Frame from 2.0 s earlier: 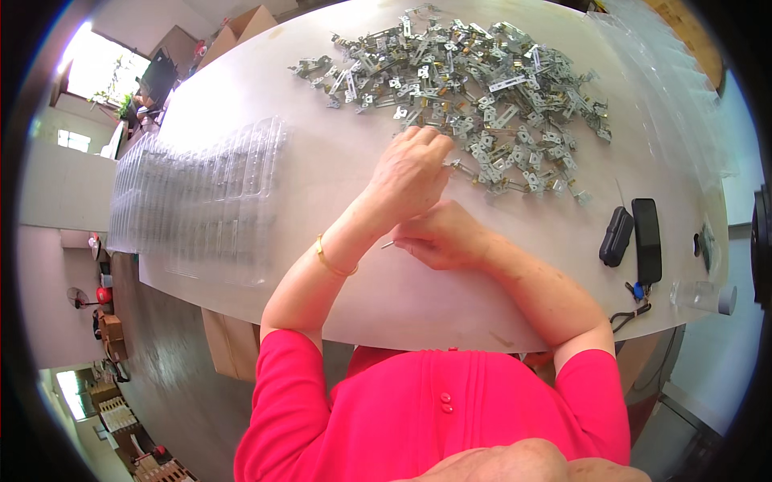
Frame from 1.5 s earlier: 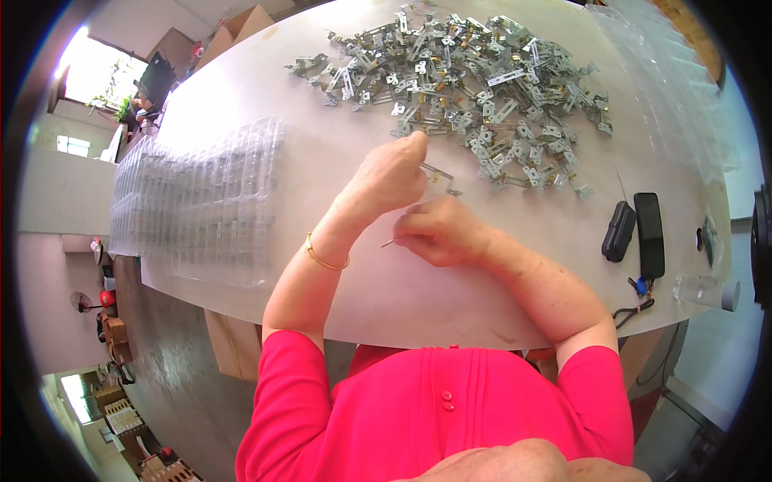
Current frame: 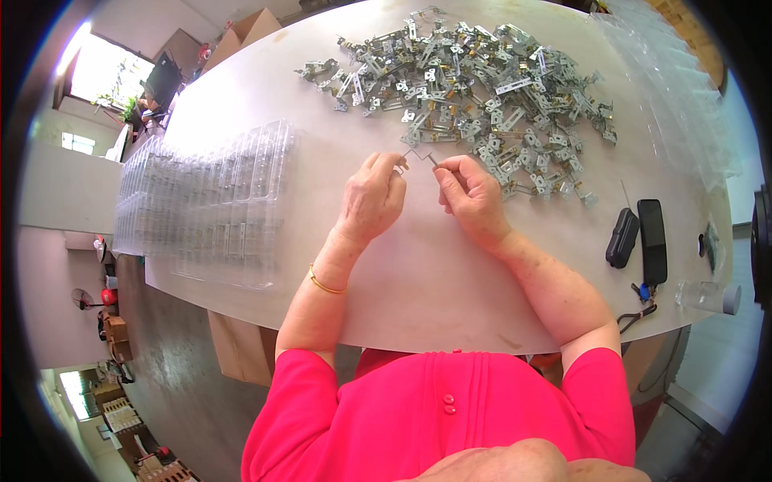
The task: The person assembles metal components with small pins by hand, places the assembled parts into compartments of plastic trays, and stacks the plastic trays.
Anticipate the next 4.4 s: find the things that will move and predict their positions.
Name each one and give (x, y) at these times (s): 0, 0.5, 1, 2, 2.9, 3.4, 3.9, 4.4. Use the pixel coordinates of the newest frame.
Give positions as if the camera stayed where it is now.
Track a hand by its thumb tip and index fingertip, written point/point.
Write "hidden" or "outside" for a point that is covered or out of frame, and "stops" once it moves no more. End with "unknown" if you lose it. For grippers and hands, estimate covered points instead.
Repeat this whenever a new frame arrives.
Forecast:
thin metal pin: (433, 161) (431, 169) (431, 174) (428, 172) (448, 164) (438, 164) (438, 167) (419, 181)
slotted metal bracket: (413, 155) (411, 169) (417, 183) (407, 169) (419, 182) (410, 176) (391, 175) (407, 181)
left hand: (393, 174)/(401, 162) (391, 182)/(399, 174) (401, 197)/(409, 181) (386, 179)/(397, 167) (398, 197)/(412, 188) (362, 168)/(398, 162) (377, 166)/(398, 167) (398, 178)/(406, 199)
right hand: (438, 172)/(438, 174) (435, 179)/(436, 182) (433, 182)/(433, 178) (433, 184)/(430, 176) (449, 165)/(446, 165) (438, 178)/(437, 172) (440, 171)/(435, 170) (426, 191)/(422, 185)

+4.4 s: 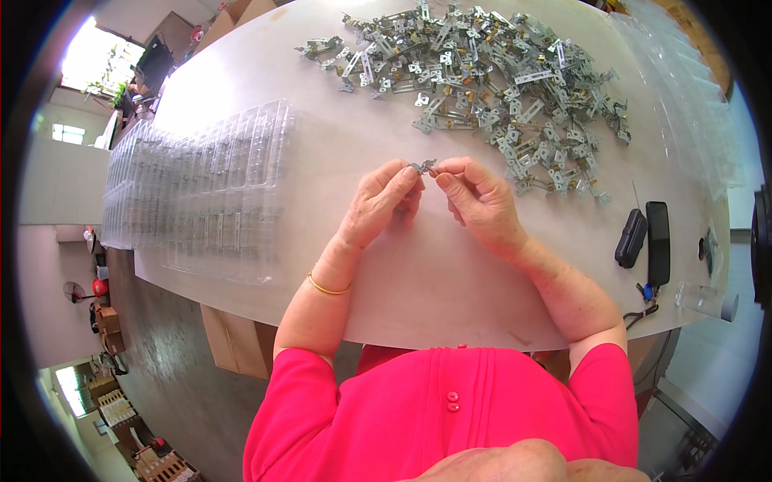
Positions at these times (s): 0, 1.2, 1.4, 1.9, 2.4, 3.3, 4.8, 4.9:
thin metal pin: (433, 171) (453, 151) (436, 164) (434, 170) (439, 161) (450, 145) (430, 162) (427, 161)
slotted metal bracket: (419, 170) (415, 171) (405, 173) (411, 171) (423, 192) (435, 164) (412, 156) (405, 154)
left hand: (410, 167)/(417, 189) (408, 166)/(414, 188) (398, 160)/(408, 184) (405, 169)/(409, 188) (431, 196)/(423, 195) (422, 188)/(427, 183) (406, 171)/(400, 167) (401, 169)/(393, 165)
right hand: (441, 182)/(435, 175) (455, 165)/(455, 164) (440, 177)/(439, 177) (440, 180)/(438, 177) (444, 182)/(434, 174) (458, 159)/(455, 153) (443, 173)/(444, 167) (438, 172)/(440, 165)

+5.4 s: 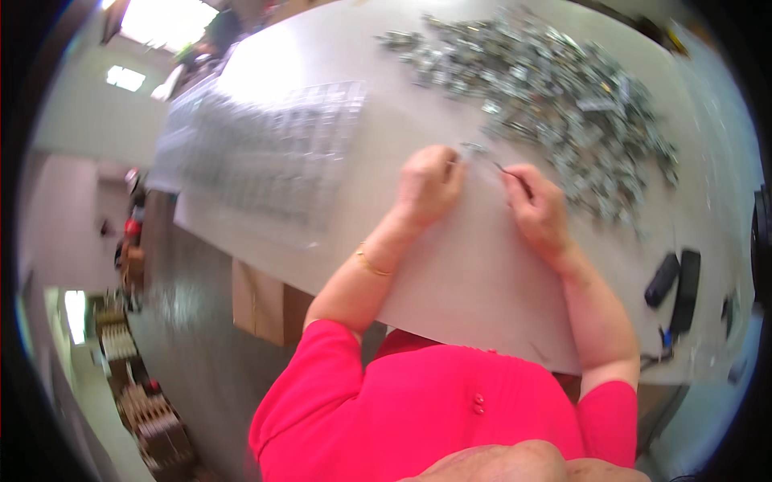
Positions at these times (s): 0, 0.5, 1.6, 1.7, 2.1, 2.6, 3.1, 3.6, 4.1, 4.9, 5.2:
thin metal pin: (502, 170) (500, 165) (527, 143) (528, 141) hidden hidden hidden hidden hidden (463, 260) (455, 266)
slotted metal bracket: (468, 152) (369, 96) hidden hidden hidden hidden hidden hidden hidden hidden hidden
left hand: (460, 162)/(452, 159) (365, 112)/(358, 115) (259, 267)/(259, 271) (259, 284)/(260, 290) (263, 318)/(264, 324) (255, 298)/(256, 305) (248, 307)/(250, 318) (252, 299)/(254, 311) (272, 283)/(272, 295) (498, 147)/(502, 141) (543, 180)/(566, 170)
right hand: (506, 177)/(507, 175) (507, 175)/(506, 176) (527, 157)/(522, 156) (530, 156)/(526, 154) (549, 145)/(546, 143) (557, 137)/(556, 136) (556, 129)/(554, 127) (555, 132)/(553, 131) (556, 144)/(552, 142) (478, 264)/(481, 260) (469, 275)/(475, 270)

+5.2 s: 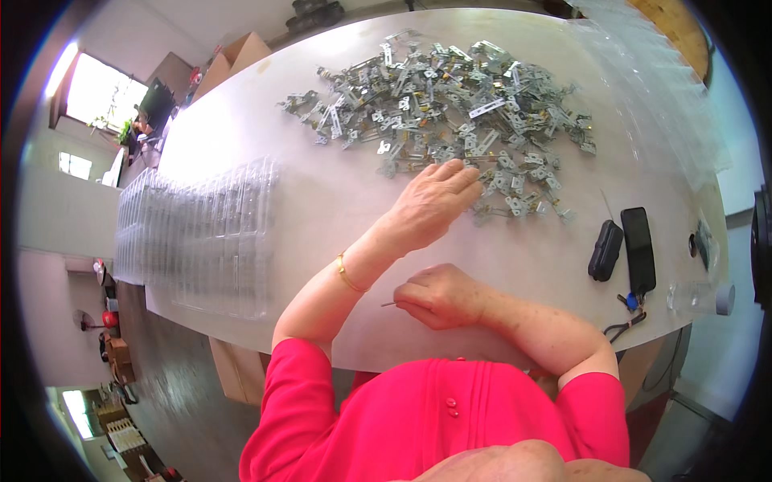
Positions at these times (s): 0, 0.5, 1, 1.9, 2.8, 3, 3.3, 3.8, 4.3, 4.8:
tangled metal brackets: hidden hidden hidden (509, 205) (518, 216) (502, 218) (479, 211) (411, 211) (392, 214) (392, 214)
left hand: (453, 202)/(473, 185) (463, 222)/(462, 217) (481, 207)/(479, 206) (496, 220)/(494, 204) (499, 225)/(503, 213) (495, 217)/(492, 205) (473, 203)/(470, 197) (405, 212)/(403, 201) (508, 215)/(516, 200) (516, 225)/(520, 214)

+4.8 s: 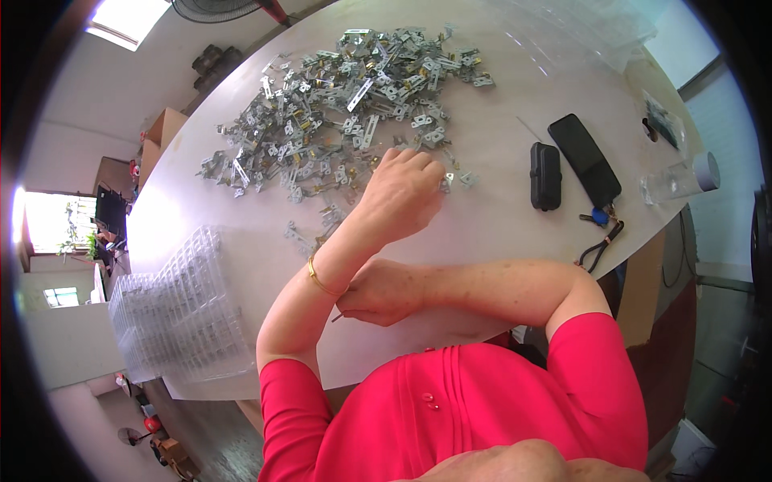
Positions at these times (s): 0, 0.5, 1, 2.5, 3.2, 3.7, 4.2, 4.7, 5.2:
thin metal pin: (337, 318) (340, 316) (343, 274) (317, 224) (309, 235) (313, 222) (313, 224) (308, 218) (311, 213)
slotted metal bracket: (444, 180) (348, 173) (322, 221) (311, 231) (316, 242) (300, 236) (311, 238) (337, 254) (300, 251)
left hand: (433, 192)/(432, 179) (331, 168)/(340, 161) (342, 225)/(319, 226) (304, 236)/(317, 239) (321, 243)/(316, 243) (290, 238)/(307, 241) (308, 244)/(312, 244) (330, 258)/(332, 260) (282, 248)/(313, 239)
right hand: (348, 315)/(349, 308) (353, 313)/(358, 309) (353, 272)/(346, 271) (326, 231)/(328, 230) (317, 232)/(311, 229) (321, 228)/(324, 226) (323, 226)/(323, 223) (317, 228)/(319, 228) (314, 249)/(311, 245)

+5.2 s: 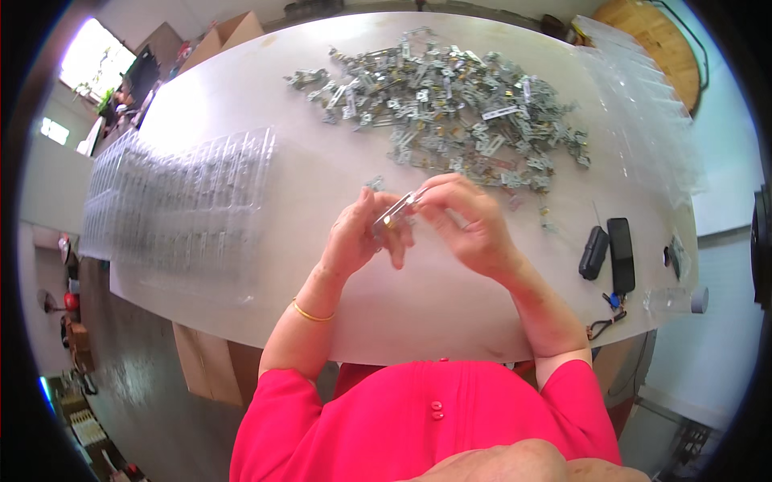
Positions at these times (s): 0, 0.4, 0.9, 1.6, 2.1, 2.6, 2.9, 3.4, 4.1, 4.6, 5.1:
thin metal pin: (427, 182) (429, 180) (411, 199) (407, 203) (435, 183) (412, 197) (409, 202) (415, 194) (424, 183) (434, 186) (444, 188)
slotted metal bracket: (396, 210) (395, 193) (393, 219) (402, 210) (395, 211) (387, 211) (396, 214) (417, 230) (413, 209) (411, 201) (419, 200)
left hand: (375, 197)/(405, 205) (381, 200)/(395, 171) (388, 202)/(402, 216) (402, 212)/(404, 227) (403, 212)/(407, 229) (378, 198)/(389, 219) (390, 210)/(394, 226) (414, 236)/(407, 233) (403, 226)/(418, 202) (411, 228)/(407, 184) (410, 230)/(418, 193)
right hand: (420, 215)/(421, 210) (436, 188)/(428, 191) (422, 210)/(421, 211) (421, 214)/(423, 198) (438, 196)/(437, 195) (423, 208)/(423, 207) (425, 207)/(425, 203) (425, 204)/(422, 200) (435, 191)/(433, 189) (427, 221)/(429, 220) (446, 195)/(445, 191)

